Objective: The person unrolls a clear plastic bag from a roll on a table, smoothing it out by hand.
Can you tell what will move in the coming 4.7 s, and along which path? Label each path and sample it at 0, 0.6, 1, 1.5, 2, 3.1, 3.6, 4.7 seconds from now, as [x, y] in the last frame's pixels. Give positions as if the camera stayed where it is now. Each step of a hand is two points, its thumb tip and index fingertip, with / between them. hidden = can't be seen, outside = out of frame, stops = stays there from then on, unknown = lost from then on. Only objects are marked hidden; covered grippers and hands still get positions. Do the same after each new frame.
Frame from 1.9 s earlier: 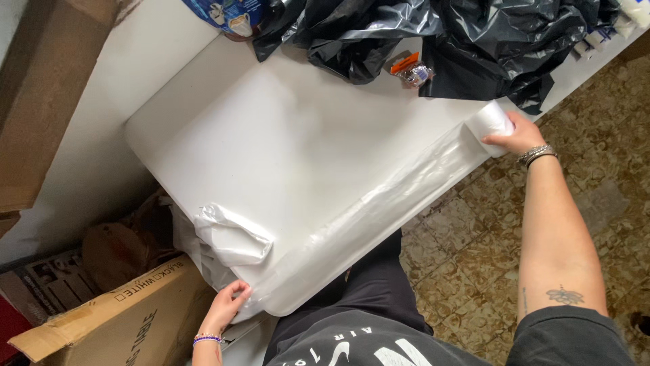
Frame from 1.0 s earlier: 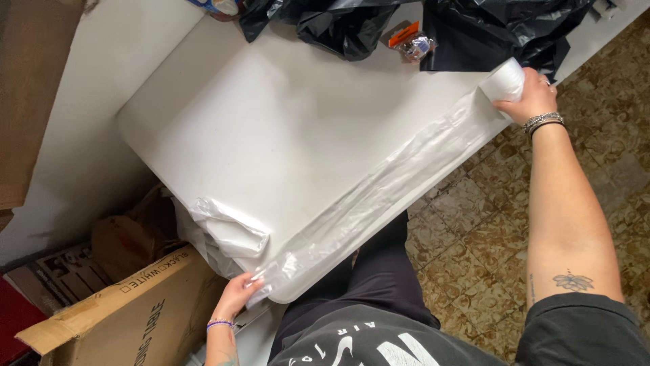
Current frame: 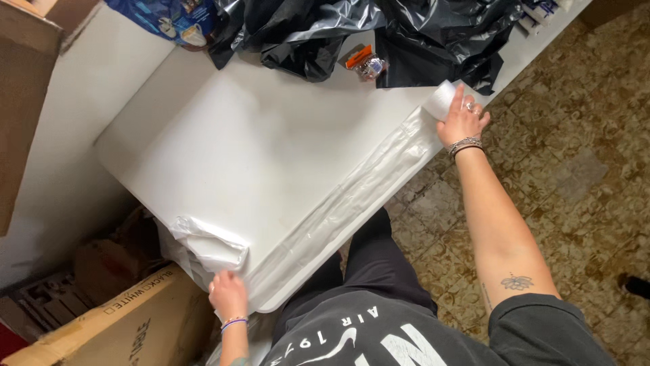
roll of clear plastic bags: [443, 101] [447, 94] [442, 99] [434, 107] [424, 116] [424, 115] [411, 127] [394, 143]
left hand: [231, 278]/[231, 275] [292, 274]/[285, 250] [301, 277]/[283, 251] [303, 274]/[283, 252] [303, 277]/[284, 253] [315, 269]/[295, 247] [314, 270]/[296, 249] [315, 273]/[301, 252]
right hand: [440, 123]/[464, 85] [447, 115]/[466, 78] [433, 119]/[456, 83] [429, 114]/[452, 87] [416, 128]/[439, 103] [416, 122]/[440, 104] [400, 136]/[422, 107] [389, 157]/[404, 131]

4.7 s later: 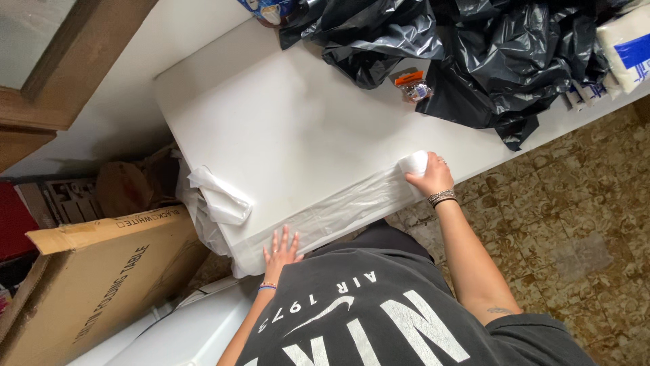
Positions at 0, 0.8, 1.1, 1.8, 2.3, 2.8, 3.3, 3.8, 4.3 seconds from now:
roll of clear plastic bags: [413, 165] [431, 151] [423, 156] [425, 170] [429, 168] [426, 165] [422, 162] [425, 162] [419, 155]
left hand: [303, 255]/[297, 234] [318, 247]/[318, 224] [316, 247]/[317, 224] [347, 216]/[347, 194] [431, 193]/[429, 143] [421, 121]/[427, 138] [431, 114]/[424, 130] [434, 120]/[418, 129] [395, 179]/[396, 177]
right hand: [404, 176]/[426, 157] [423, 156]/[446, 141] [412, 165]/[439, 142] [452, 188]/[415, 146] [449, 185]/[433, 136] [471, 167]/[442, 179] [465, 168]/[436, 180] [468, 153]/[441, 167] [414, 168]/[442, 136]

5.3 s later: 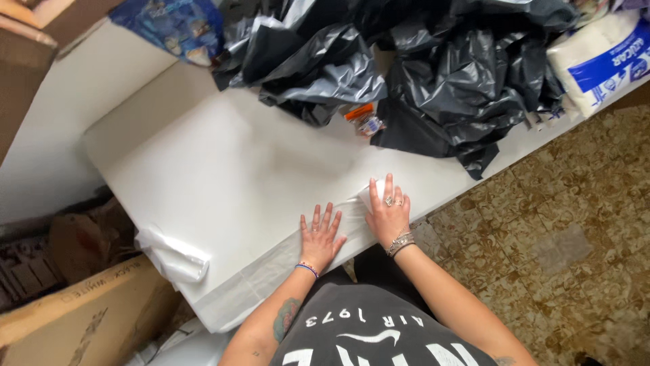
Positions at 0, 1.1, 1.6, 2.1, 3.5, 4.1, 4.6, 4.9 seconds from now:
roll of clear plastic bags: [374, 196] [385, 182] [377, 187] [373, 199] [378, 187] [363, 198] [354, 213] [350, 209]
left hand: [346, 238]/[341, 212] [277, 281]/[284, 263] [283, 293]/[290, 270] [282, 291]/[289, 269] [289, 291]/[299, 271] stops
right hand: [370, 212]/[371, 179] [379, 197]/[401, 176] [367, 202]/[386, 175] [364, 228]/[356, 194] [370, 206]/[392, 172] [348, 211]/[375, 180] [339, 233]/[342, 202] [340, 222]/[365, 194]

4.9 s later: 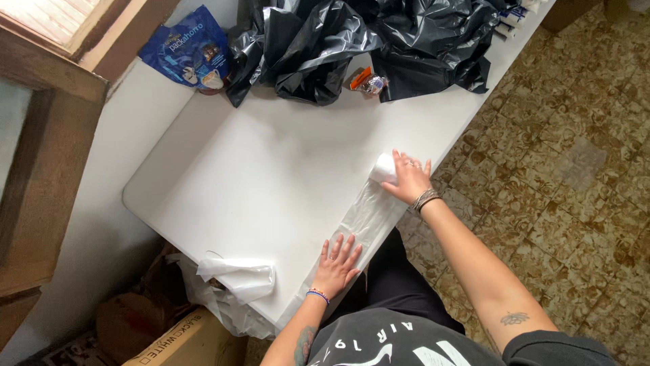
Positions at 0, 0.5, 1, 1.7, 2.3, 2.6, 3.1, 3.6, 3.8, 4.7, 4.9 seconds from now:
roll of clear plastic bags: [386, 170] [375, 191] [380, 181] [390, 161] [387, 163] [406, 133] [392, 159] [384, 171] [380, 182] [415, 128] [422, 116]
left hand: [361, 270]/[363, 246] [361, 269]/[363, 246] [363, 270]/[365, 245] [370, 269]/[373, 240] [371, 265]/[374, 237] [371, 262]/[373, 234] [375, 260]/[376, 235] [375, 259]/[377, 235] [376, 259]/[377, 234] [381, 258]/[381, 233] [384, 259]/[384, 234]
right hand: [382, 186]/[394, 151] [372, 209]/[379, 171] [383, 198]/[389, 167] [387, 175]/[399, 144] [387, 181]/[395, 150] [406, 152]/[417, 120] [386, 172]/[401, 137] [382, 188]/[390, 155] [379, 194]/[389, 157] [413, 145]/[425, 119] [421, 136]/[433, 106]

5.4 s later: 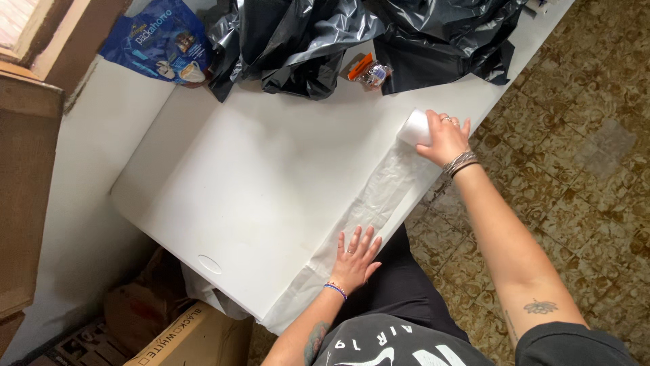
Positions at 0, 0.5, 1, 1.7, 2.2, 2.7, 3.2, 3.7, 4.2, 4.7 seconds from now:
roll of clear plastic bags: [416, 129] [399, 155] [390, 171] [373, 193] [413, 130] [426, 120] [441, 107] [436, 102] [431, 107] [442, 117]
left hand: [382, 264]/[382, 238] [382, 263]/[382, 238] [381, 265]/[381, 241] [321, 267]/[308, 256] [356, 269]/[356, 247] [288, 261]/[269, 255] [288, 308]/[285, 307] [282, 341]/[281, 340] [290, 276]/[283, 277] [416, 84]/[416, 90]
right hand: [415, 148]/[429, 114] [395, 175]/[408, 136] [386, 191]/[403, 150] [373, 210]/[388, 175] [411, 149]/[429, 121] [420, 137]/[441, 112] [439, 126]/[454, 93] [435, 122]/[450, 88] [430, 131]/[448, 89] [502, 124]/[481, 126]

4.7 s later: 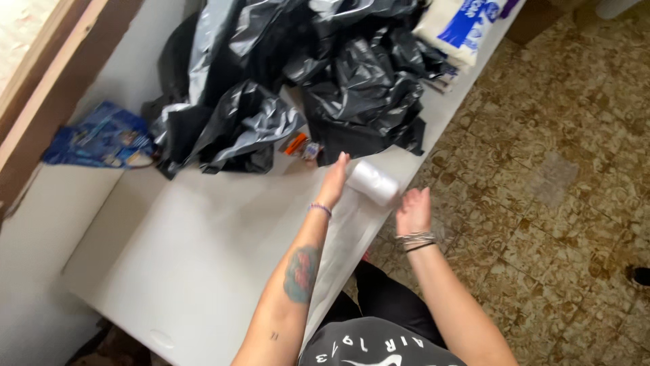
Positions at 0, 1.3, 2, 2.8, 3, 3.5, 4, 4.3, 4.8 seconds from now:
roll of clear plastic bags: [372, 182] [369, 181] [382, 164] [380, 180] [375, 183] [363, 181] [359, 183] [357, 189] [353, 193]
left hand: [343, 157]/[349, 157] [360, 216]/[350, 192] [365, 220]/[364, 197] [364, 227]/[358, 202] [354, 241]/[348, 217] [345, 269]/[335, 243] [342, 277]/[334, 252] [342, 277]/[334, 253] [337, 291]/[331, 268]
right hand: [426, 185]/[411, 185] [367, 195]/[341, 181] [403, 167]/[355, 160] [366, 190]/[347, 185] [360, 203]/[337, 199] [362, 193]/[367, 161] [362, 194]/[359, 168] [354, 200]/[353, 180] [354, 206]/[363, 181]

